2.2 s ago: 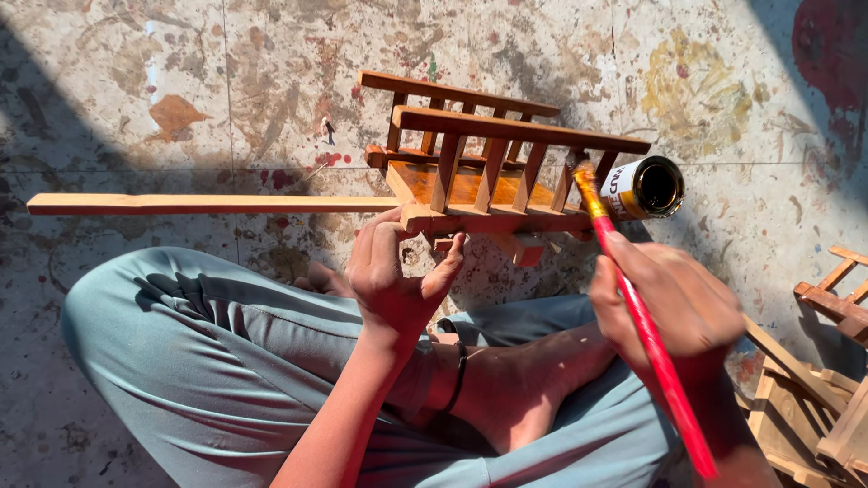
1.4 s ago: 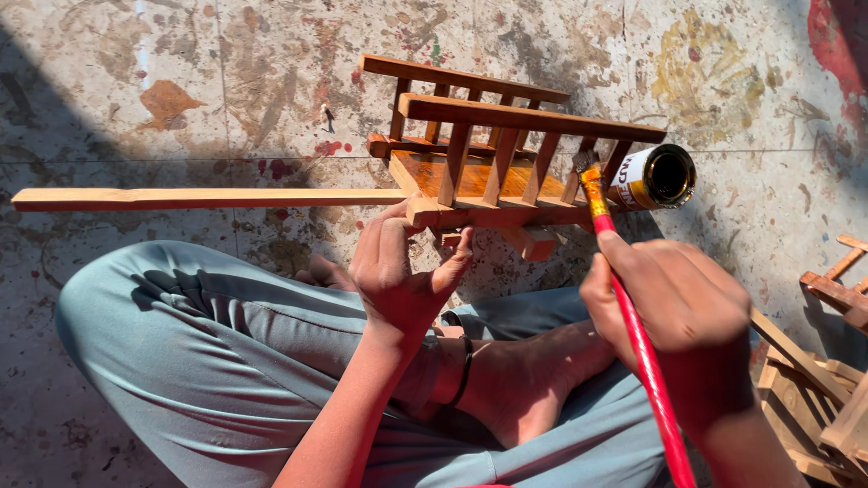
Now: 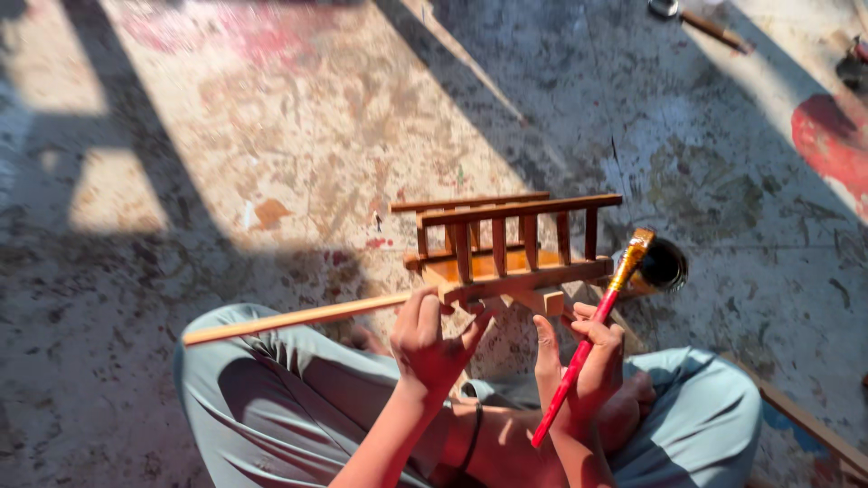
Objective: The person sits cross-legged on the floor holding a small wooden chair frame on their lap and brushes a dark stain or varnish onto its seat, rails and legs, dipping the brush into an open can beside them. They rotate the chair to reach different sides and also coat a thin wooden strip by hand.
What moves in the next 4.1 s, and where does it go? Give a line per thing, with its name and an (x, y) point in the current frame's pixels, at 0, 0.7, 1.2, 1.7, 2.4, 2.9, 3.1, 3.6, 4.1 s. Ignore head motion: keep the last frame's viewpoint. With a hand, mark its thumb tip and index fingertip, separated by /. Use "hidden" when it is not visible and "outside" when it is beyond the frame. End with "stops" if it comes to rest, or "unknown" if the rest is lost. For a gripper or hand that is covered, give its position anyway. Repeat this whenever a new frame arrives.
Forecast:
small wooden cart frame with long pole: (491, 260) (490, 260) (500, 279) (508, 310) (447, 255) (459, 257) (452, 257) (438, 251) (444, 255)
red-handled paintbrush: (590, 339) (595, 326) (659, 362) (815, 327) (786, 305) (774, 298) (775, 303) (791, 333) (832, 327)
left hand: (485, 313)/(453, 304) (480, 324)/(441, 301) (419, 347)/(404, 354) (411, 369)/(409, 370) (404, 386)/(399, 386) (407, 391)/(401, 390) (410, 388)/(399, 389) stops
right hand: (539, 321)/(578, 328) (549, 309)/(585, 303) (626, 332)/(640, 331) (758, 308)/(754, 302) (786, 292)/(770, 292) (742, 281)/(734, 284) (725, 278)/(724, 276) (736, 300)/(733, 303) (810, 303)/(783, 312)

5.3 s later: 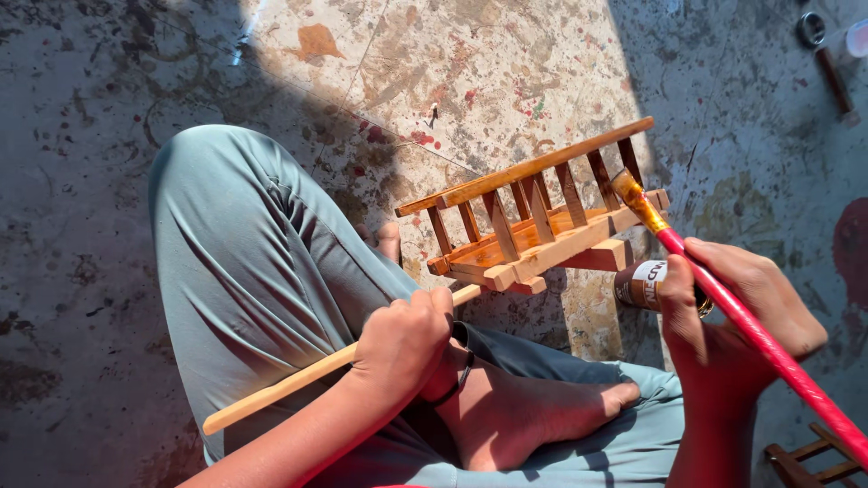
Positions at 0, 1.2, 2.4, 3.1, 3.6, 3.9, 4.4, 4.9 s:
small wooden cart frame with long pole: (526, 224) (539, 245) (519, 243) (525, 252) (529, 250) (530, 252) (536, 260) (540, 260)
red-handled paintbrush: (739, 314) (710, 328) (692, 379) (728, 350) (712, 360) (734, 378) (778, 285) (765, 247)
left hand: (433, 308)/(429, 311) (433, 326)/(431, 331) (400, 328)/(401, 330) (411, 334)/(411, 335) (412, 333)/(410, 334) (414, 333)/(411, 334) (427, 338)/(414, 336) (419, 337)/(419, 337)
right hand: (686, 261)/(697, 254) (651, 265)/(665, 253) (629, 282)/(643, 273) (664, 272)/(673, 263) (654, 283)/(667, 274) (669, 303)/(679, 289) (773, 273)/(773, 266) (723, 240)/(722, 234)

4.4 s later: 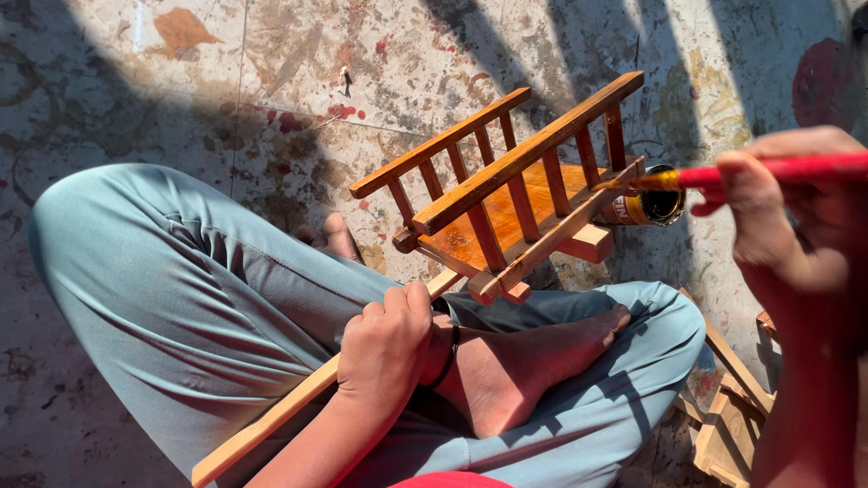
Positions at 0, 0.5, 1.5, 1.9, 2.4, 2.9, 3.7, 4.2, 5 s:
small wooden cart frame with long pole: (505, 203) (508, 202) (510, 201) (504, 200) (491, 199) (485, 202) (492, 205) (500, 205) (502, 204)
red-handled paintbrush: (746, 172) (727, 136) (727, 141) (737, 153) (620, 316) (597, 328) (625, 331) (609, 326) (631, 333)
left hand: (417, 310)/(404, 314) (409, 312)/(409, 314) (414, 310)/(411, 312) (425, 308)/(407, 311) (383, 305)/(383, 310) (376, 304)/(374, 307) (387, 307)/(387, 310) (392, 309)/(392, 313) (394, 309)/(392, 316)
right hand: (739, 162)/(738, 153) (683, 139)/(681, 132) (656, 137)/(664, 131) (709, 154)/(699, 148) (590, 277)/(612, 265) (578, 296)/(594, 279) (587, 274)/(605, 256) (591, 309)/(588, 277) (607, 289)/(606, 253)

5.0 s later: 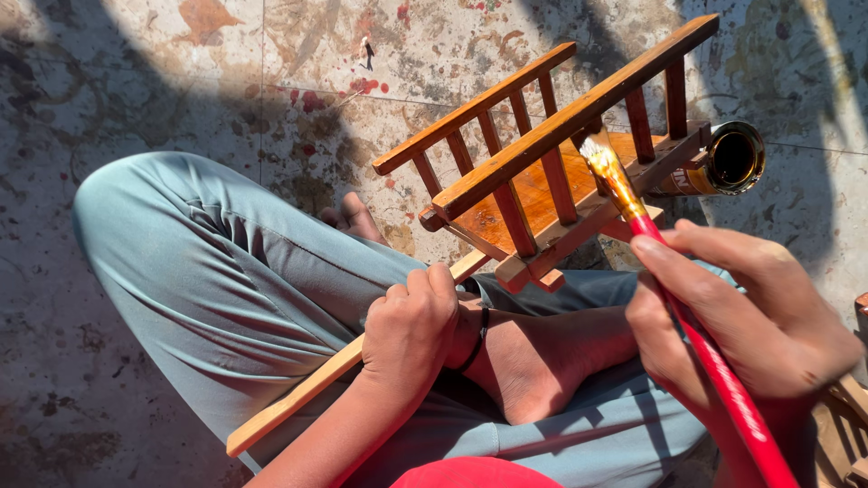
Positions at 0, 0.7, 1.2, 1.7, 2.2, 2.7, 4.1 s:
red-handled paintbrush: (685, 319) (664, 319) (667, 316) (707, 316) (696, 315) (695, 306) (721, 335)
right hand: (657, 270)/(656, 228) (632, 279)/(631, 240) (642, 269)/(642, 237) (666, 285)/(674, 243) (668, 284)/(670, 243) (663, 288)/(657, 247) (686, 327)/(698, 284)

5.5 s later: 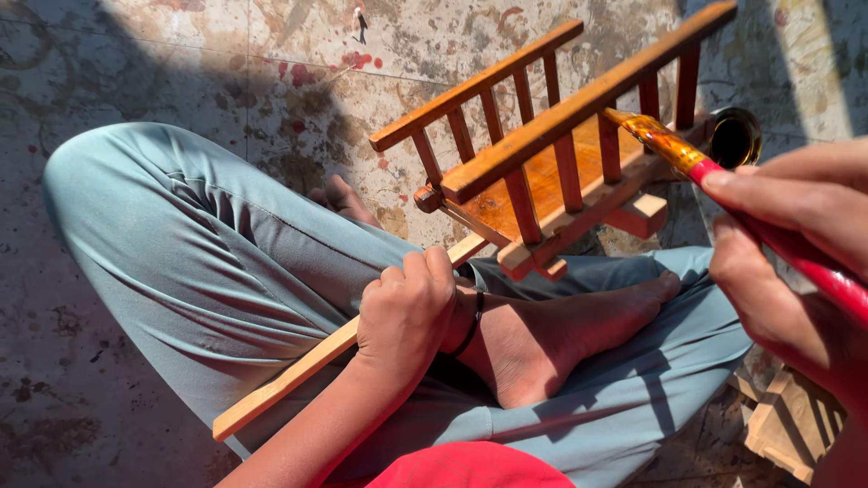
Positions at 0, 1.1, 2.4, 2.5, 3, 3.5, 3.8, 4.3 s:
small wooden cart frame with long pole: (553, 163) (510, 160) (472, 152) (474, 155) (472, 166) (478, 168) (495, 162) (520, 150)
red-handled paintbrush: (746, 206) (833, 218) (677, 225) (676, 227) (724, 241) (661, 249) (712, 274) (678, 338)
left hand: (425, 274)/(424, 282) (398, 261)/(398, 265) (373, 227)/(373, 226) (377, 228)/(375, 228) (379, 239)/(379, 238) (393, 239)/(388, 239) (403, 242)/(402, 241) (425, 241)/(423, 240)
right hand: (719, 231)/(719, 181) (832, 202)/(836, 200) (679, 187)/(673, 180) (676, 192)/(669, 186) (708, 205)/(703, 196) (652, 233)/(661, 211) (695, 247)/(699, 226) (643, 283)/(663, 257)

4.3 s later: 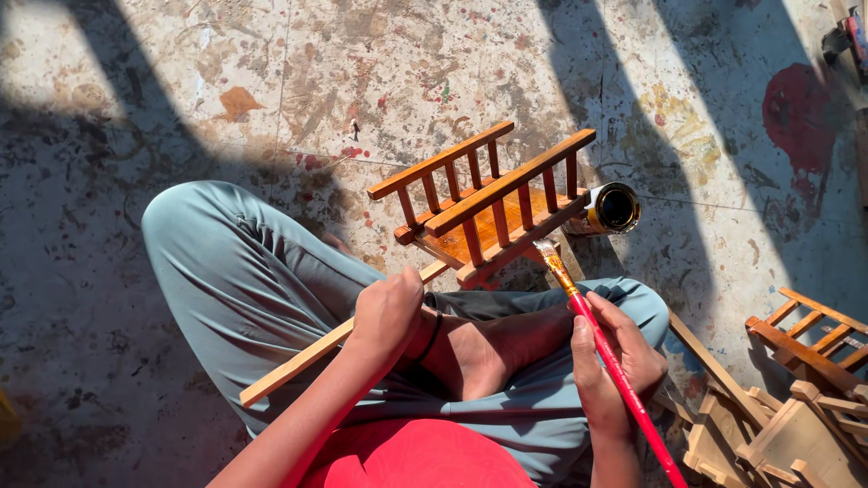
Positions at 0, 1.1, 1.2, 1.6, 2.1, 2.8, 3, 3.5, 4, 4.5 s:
red-handled paintbrush: (608, 359) (593, 335) (585, 320) (606, 334) (624, 321) (624, 313) (636, 306) (642, 303) (596, 325) (561, 339)
right hand: (577, 315)/(591, 294) (568, 290)/(574, 267) (562, 280)/(569, 257) (575, 290)/(575, 266) (589, 281)/(590, 256) (583, 279)/(578, 253) (594, 271)/(586, 245) (593, 272)/(585, 247) (554, 284)/(555, 263) (535, 299)/(534, 276)

